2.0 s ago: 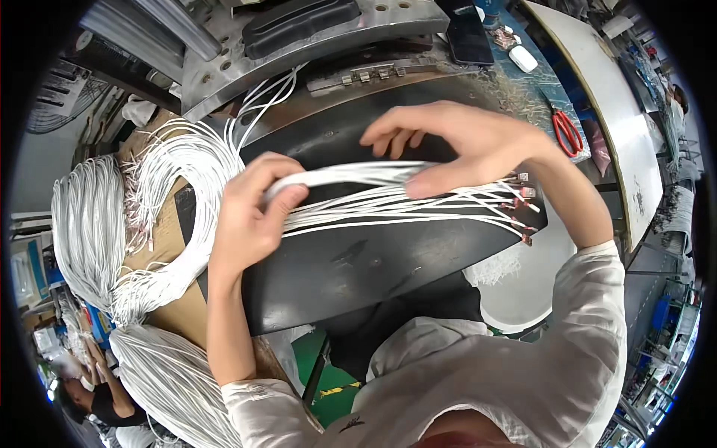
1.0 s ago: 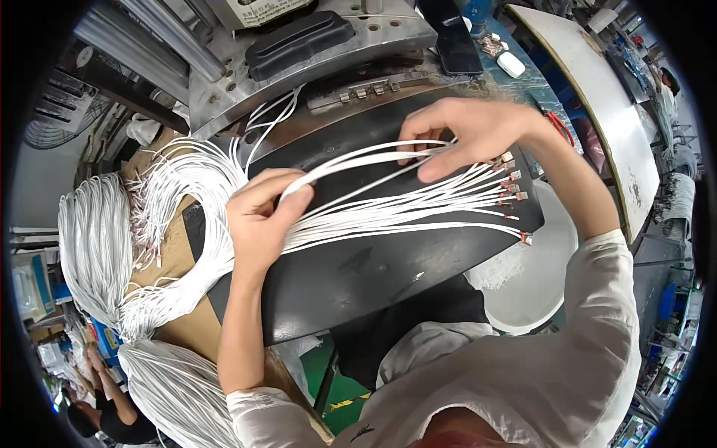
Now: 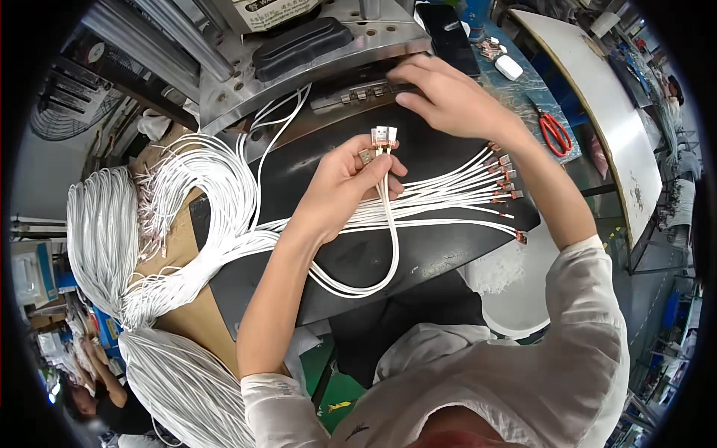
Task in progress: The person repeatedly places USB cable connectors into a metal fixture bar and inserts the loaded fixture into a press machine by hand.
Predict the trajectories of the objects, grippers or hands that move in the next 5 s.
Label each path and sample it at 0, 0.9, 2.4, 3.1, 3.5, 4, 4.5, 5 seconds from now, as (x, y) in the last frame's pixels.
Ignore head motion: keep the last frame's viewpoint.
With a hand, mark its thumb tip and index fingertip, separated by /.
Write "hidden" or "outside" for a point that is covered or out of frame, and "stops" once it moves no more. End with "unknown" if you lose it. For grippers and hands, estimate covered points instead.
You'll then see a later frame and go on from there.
metal fixture bar: (361, 94) (366, 104) (385, 128) (382, 128) (382, 128) (382, 128) (365, 129) hidden
bunch of four white USB cables: (269, 125) (269, 125) (269, 125) (258, 145) (248, 148) (216, 162) hidden hidden
bunch of four white USB cables: (390, 269) (394, 267) (399, 266) (395, 254) (395, 254) (395, 254) (394, 159) (343, 181)
left hand: (387, 158)/(394, 151) (401, 157)/(399, 151) (399, 166)/(396, 154) (319, 86)/(315, 66) (325, 135)/(319, 136) (276, 198)/(259, 175) (448, 193)/(419, 179) (358, 99)/(341, 111)
right hand: (399, 105)/(401, 85) (390, 110)/(388, 126) (408, 148)/(397, 129) (350, 32)/(350, 20) (361, 44)/(364, 30) (398, 88)/(394, 76) (406, 114)/(397, 112) (358, 23)/(351, 15)

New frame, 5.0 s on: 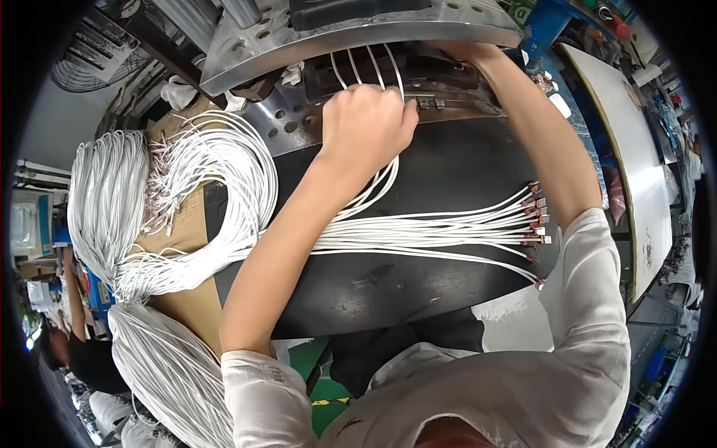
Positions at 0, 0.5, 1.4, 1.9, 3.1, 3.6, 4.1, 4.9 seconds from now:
metal fixture bar: (431, 104) (431, 104) (431, 104) (431, 104) (431, 104) (431, 104) (431, 104) (426, 118)
bunch of four white USB cables: (372, 190) (387, 184) (304, 114) stops
bunch of four white USB cables: hidden hidden hidden hidden (399, 155) (457, 241) (394, 299) (400, 293)
left hand: (407, 108)/(385, 116) (428, 94)/(390, 86) (322, 327)/(334, 327) (434, 299)/(433, 269) (345, 169)/(341, 169) (527, 181)/(528, 188) (446, 190)/(447, 187) (450, 182)/(446, 176)
right hand: (414, 25)/(407, 16) (393, 53)/(385, 34) (493, 291)/(471, 282) (433, 390)/(413, 376) (463, 207)/(459, 190) (511, 114)/(474, 134) (432, 107)/(439, 86) (453, 130)/(438, 145)

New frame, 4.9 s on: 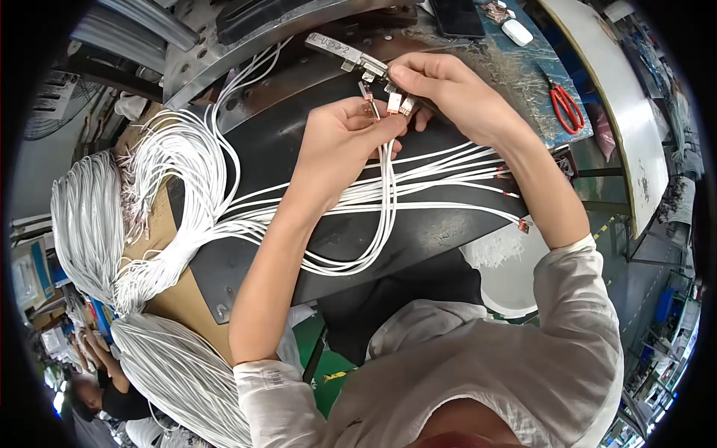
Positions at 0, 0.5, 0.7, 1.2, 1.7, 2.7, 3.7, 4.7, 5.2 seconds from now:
metal fixture bar: (358, 59) (355, 69) (370, 71) (369, 90) (380, 105) (392, 97) (383, 96) hidden hidden
bunch of four white USB cables: (233, 85) (233, 85) (233, 85) (233, 85) (233, 85) (224, 103) hidden hidden hidden
bunch of four white USB cables: (375, 249) (382, 252) (382, 255) (387, 256) (396, 257) (401, 228) (421, 137) (338, 140) (257, 81)
left hand: (400, 120)/(398, 117) (391, 110)/(396, 119) (382, 113)/(387, 121) (392, 122)/(398, 129) (388, 129)/(394, 139) (306, 34)/(301, 23) (433, 186)/(420, 143) (332, 48)/(309, 58) (342, 414)/(392, 347)
right hand: (393, 67)/(383, 86) (391, 85)/(385, 94) (397, 98)/(390, 95) (396, 113)/(385, 96) (405, 121)/(394, 101) outside (445, 76)/(436, 64) outside (510, 339)/(465, 328)

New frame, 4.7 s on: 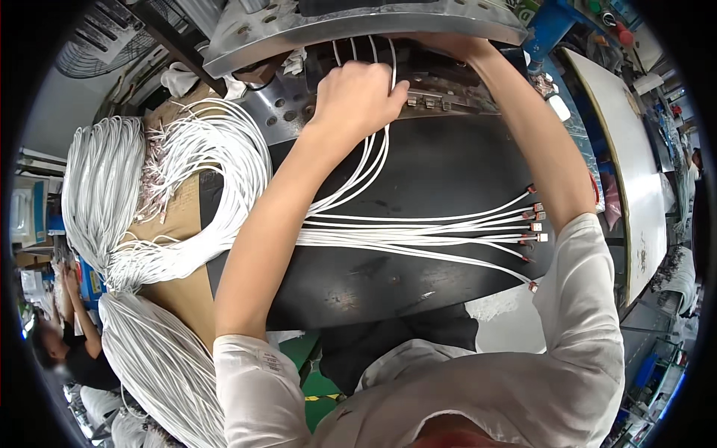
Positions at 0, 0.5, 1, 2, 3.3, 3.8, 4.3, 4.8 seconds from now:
metal fixture bar: (435, 102) (435, 102) (435, 102) (435, 102) (435, 102) (435, 102) (435, 102) (430, 116)
bunch of four white USB cables: (367, 170) (302, 91) stops
bunch of four white USB cables: hidden hidden hidden hidden (399, 181) (504, 196) (401, 290) (403, 291)
left hand: (401, 85)/(376, 88) (346, 435)/(401, 379) (309, 319)/(300, 311) (371, 166)/(360, 138) (360, 191)/(358, 176) (507, 204)/(504, 215) (448, 173)/(453, 176) (441, 182)/(442, 171)
right hand: (403, 28)/(414, 13) (505, 384)/(466, 371) (493, 284)/(478, 274) (574, 76)/(457, 39) (489, 209)/(481, 194) (568, 132)/(546, 141) (431, 126)/(422, 111) (449, 130)/(450, 128)

